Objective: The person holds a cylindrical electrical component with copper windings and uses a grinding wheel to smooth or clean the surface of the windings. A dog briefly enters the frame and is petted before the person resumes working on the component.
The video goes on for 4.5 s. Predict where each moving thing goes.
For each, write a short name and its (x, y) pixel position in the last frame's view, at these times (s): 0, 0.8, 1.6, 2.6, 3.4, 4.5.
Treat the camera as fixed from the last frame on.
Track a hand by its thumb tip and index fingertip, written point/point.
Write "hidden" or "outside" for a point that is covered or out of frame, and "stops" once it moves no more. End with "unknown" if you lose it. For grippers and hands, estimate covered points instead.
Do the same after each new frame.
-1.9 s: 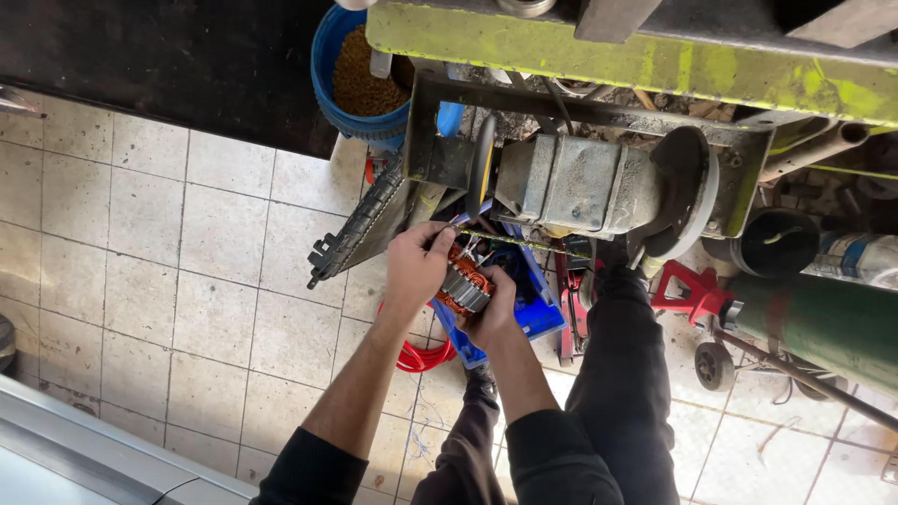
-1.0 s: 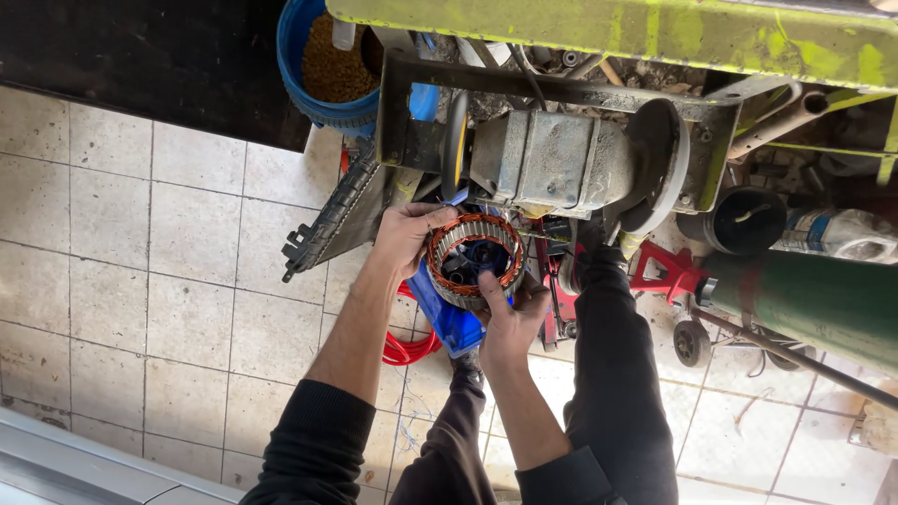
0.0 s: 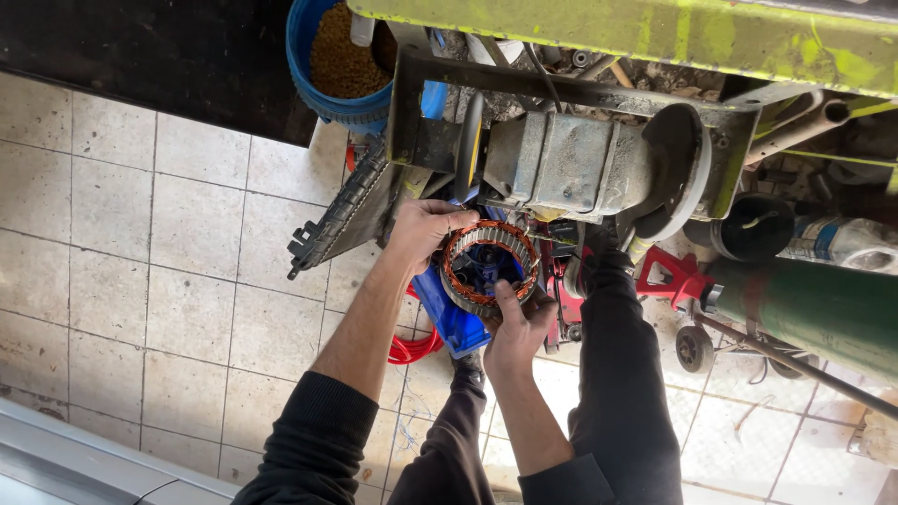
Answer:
ring-shaped stator with copper windings: (488, 267) (486, 267) (483, 266) (470, 275) (457, 278) (439, 272)
left hand: (473, 216)/(470, 216) (476, 218)/(471, 215) (473, 216)/(464, 210) (452, 227)/(446, 212) (462, 228)/(454, 223) (448, 216)/(438, 224)
right hand: (503, 285)/(527, 286) (505, 285)/(523, 282) (505, 281)/(517, 273) (496, 292)/(496, 272) (486, 287)/(464, 276) (463, 276)/(434, 269)

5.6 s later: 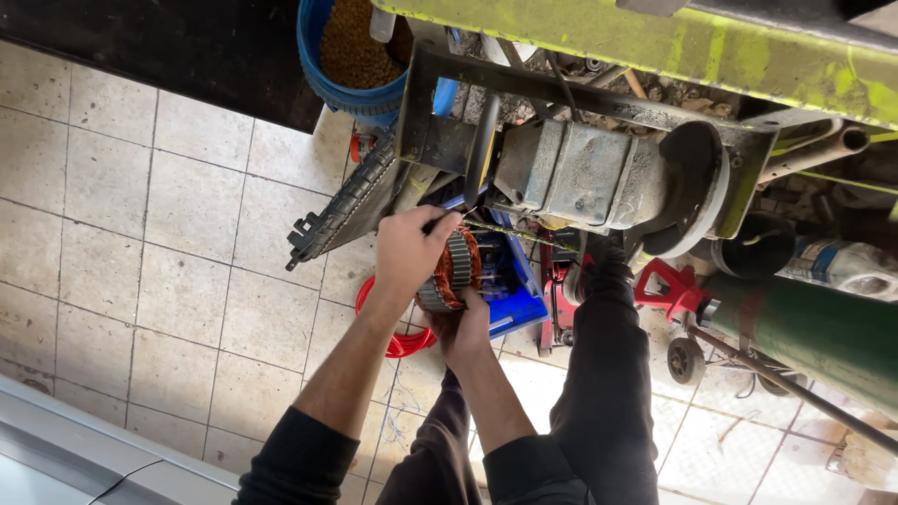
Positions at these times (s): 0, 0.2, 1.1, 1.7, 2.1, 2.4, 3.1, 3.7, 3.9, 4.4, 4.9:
ring-shaped stator with copper windings: (448, 269) (448, 277) (455, 290) (448, 275) (446, 269) (443, 265) stops
left hand: (456, 215)/(443, 213) (406, 227)/(428, 239) (455, 222)/(453, 237) (479, 228)/(474, 222) (479, 225)/(471, 220) (477, 223)/(472, 216) (475, 222)/(470, 215) (476, 220)/(471, 213) (477, 220)/(472, 211) (472, 219)/(467, 213) (470, 222)/(464, 215)
right hand: (459, 288)/(440, 275) (459, 300)/(466, 286) (502, 255)/(479, 257) (498, 245)/(477, 244) (497, 241)/(478, 241) (495, 238)/(479, 241) (493, 236)/(472, 234) stops

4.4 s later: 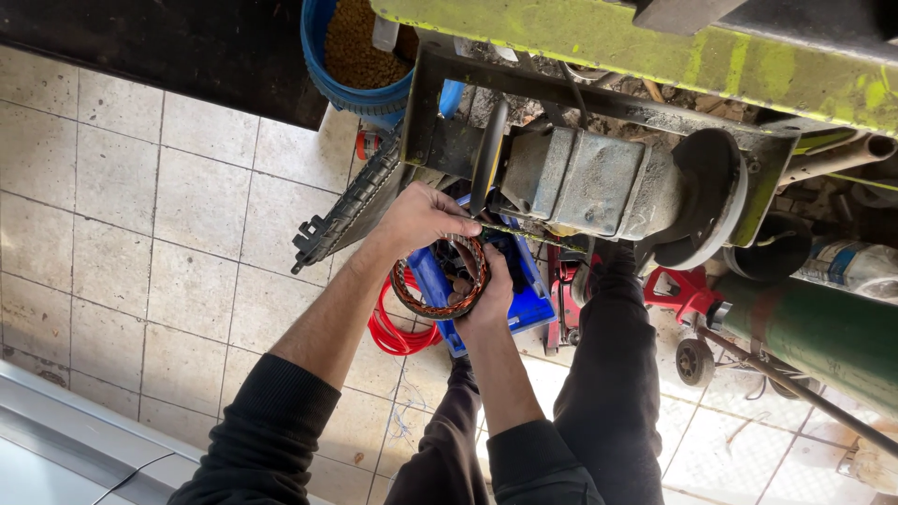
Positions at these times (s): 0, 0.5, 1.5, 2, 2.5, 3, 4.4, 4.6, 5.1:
ring-shaped stator with copper windings: (438, 274) (438, 277) (458, 315) (481, 308) (479, 299) (480, 311) (483, 283) stops
left hand: (475, 231)/(470, 223) (471, 235)/(466, 227) (465, 250)/(475, 241) (468, 246)/(471, 238) (493, 234)/(489, 232) (489, 253)/(485, 248) (484, 225)/(481, 227) stops
right hand: (492, 246)/(470, 243) (491, 248)/(470, 244) (504, 268)/(467, 272) (534, 271)/(480, 269) (516, 262)/(479, 251) (511, 264)/(469, 261) (537, 261)/(489, 248) stops

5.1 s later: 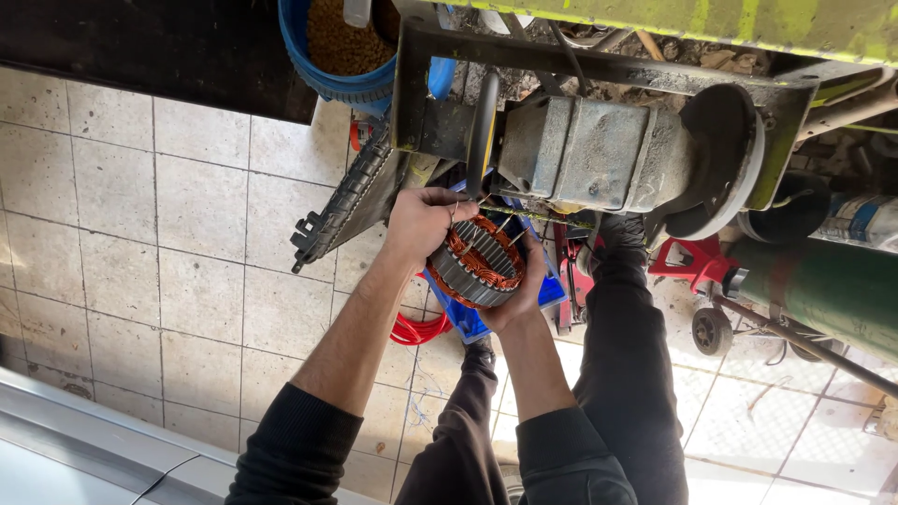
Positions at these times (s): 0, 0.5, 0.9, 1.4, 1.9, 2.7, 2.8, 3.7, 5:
ring-shaped stator with copper windings: (476, 261) (475, 261) (473, 261) (475, 270) (481, 284) (483, 267) (480, 266) (472, 253) (469, 251)
left hand: (472, 206)/(470, 204) (475, 205)/(470, 203) (469, 205)/(468, 201) (459, 209)/(472, 205) (460, 225)/(470, 216) (478, 228)/(470, 219) (472, 224)/(468, 223) (469, 214)/(466, 216) (464, 213)/(466, 211)
right hand: (532, 233)/(479, 223) (532, 233)/(481, 223) (527, 231)/(476, 221) (527, 232)/(471, 228) (531, 239)/(472, 239) (529, 248)/(484, 251) (522, 247)/(483, 256) (512, 241)/(477, 255) (515, 241)/(479, 251)

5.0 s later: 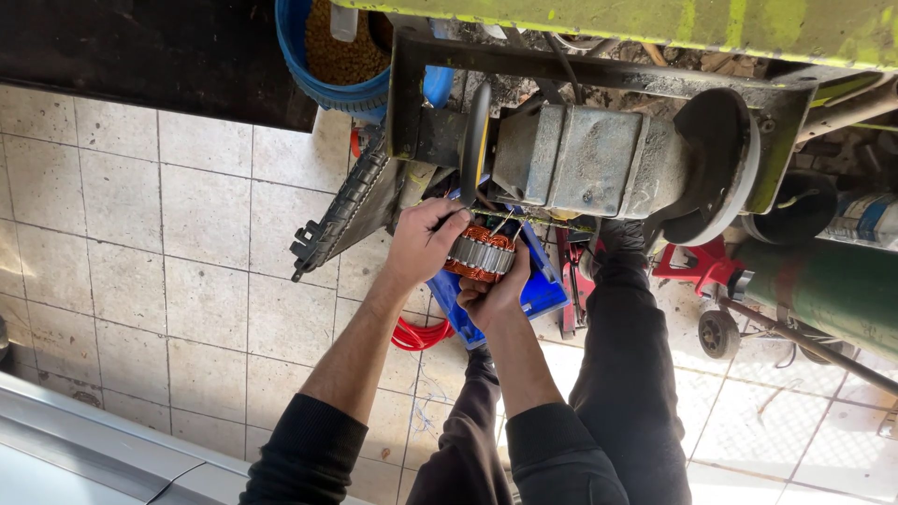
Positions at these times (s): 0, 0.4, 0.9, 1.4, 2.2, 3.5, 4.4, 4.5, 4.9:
ring-shaped stator with copper windings: (471, 251) (472, 252) (474, 252) (472, 252) (474, 260) (460, 244) (439, 218) stops
left hand: (465, 214)/(467, 212) (464, 216)/(468, 214) (466, 215)/(469, 213) (465, 216)/(468, 214) (465, 225)/(469, 219) (489, 238)/(474, 248) (465, 222)/(458, 231) stops
right hand: (517, 241)/(482, 252) (520, 240)/(481, 249) (520, 240)/(481, 250) (520, 241)/(479, 249) (519, 240)/(476, 245) (497, 246)/(477, 230) (476, 225)/(458, 216) stops

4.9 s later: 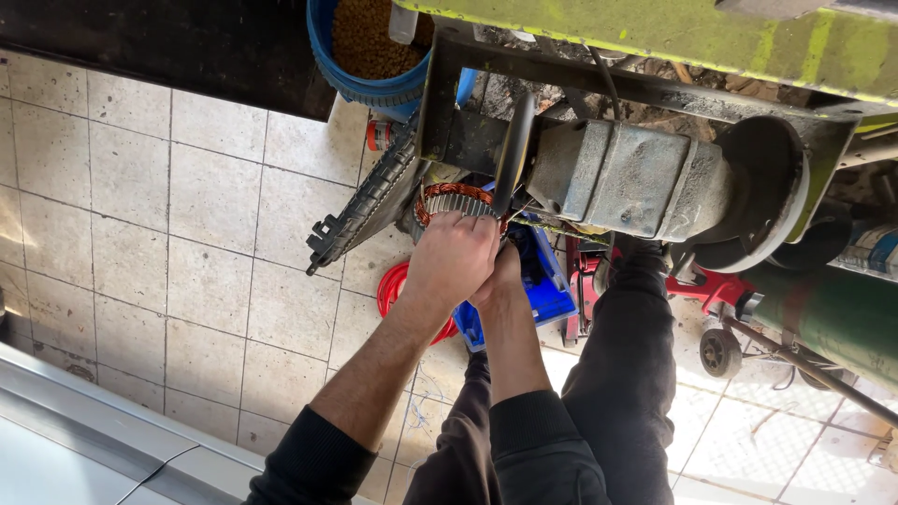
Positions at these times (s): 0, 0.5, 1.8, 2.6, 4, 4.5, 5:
ring-shaped stator with copper windings: (460, 224) (465, 238) (469, 318) (500, 303) (510, 287) stops
left hand: (493, 231)/(482, 239) (493, 246)/(482, 254) (438, 295)/(447, 294) (483, 253)/(485, 238) (516, 233)/(516, 228) stops
right hand: (494, 231)/(476, 222) (504, 237)/(480, 227) (513, 260)/(502, 265) (542, 257)/(534, 249) (561, 244)/(546, 235) (560, 245)/(544, 237) (554, 239)/(540, 247)

